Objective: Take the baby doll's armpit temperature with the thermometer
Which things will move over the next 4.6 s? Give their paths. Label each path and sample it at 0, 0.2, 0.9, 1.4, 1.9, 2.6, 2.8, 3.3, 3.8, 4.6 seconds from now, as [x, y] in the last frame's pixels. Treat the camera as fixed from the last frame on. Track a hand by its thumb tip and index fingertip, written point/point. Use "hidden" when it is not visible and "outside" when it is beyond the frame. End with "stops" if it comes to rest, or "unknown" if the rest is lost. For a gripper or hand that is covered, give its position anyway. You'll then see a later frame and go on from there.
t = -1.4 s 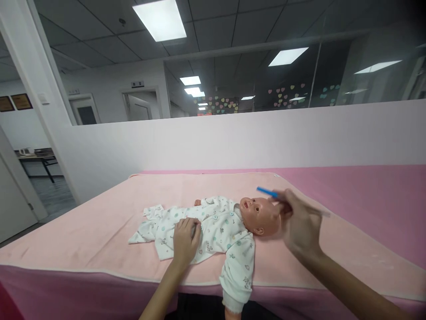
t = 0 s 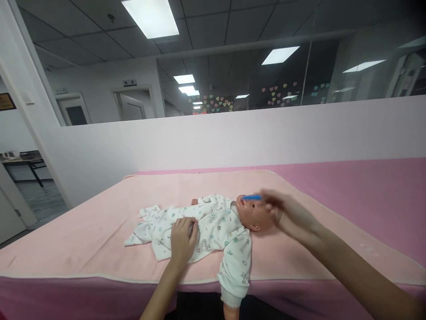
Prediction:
glass thermometer with blue end: [264, 198] [239, 237] [233, 231] [307, 176] [245, 257] [262, 242] [274, 242] [277, 245] stops
left hand: [196, 224]/[198, 225] [196, 224]/[198, 225] [196, 223]/[199, 225] [197, 223]/[199, 225] [196, 223]/[198, 225] [197, 224]/[199, 225] [193, 226]/[197, 222] [211, 208]/[213, 204] [223, 210]/[225, 212] [223, 210]/[226, 211]
right hand: [259, 197]/[256, 200] [240, 213]/[238, 222] [228, 217]/[229, 228] [288, 180]/[289, 190] [242, 230]/[246, 239] [257, 229]/[257, 240] [267, 232]/[267, 242] [261, 215]/[258, 214] [231, 211]/[224, 204] [230, 210]/[227, 209]

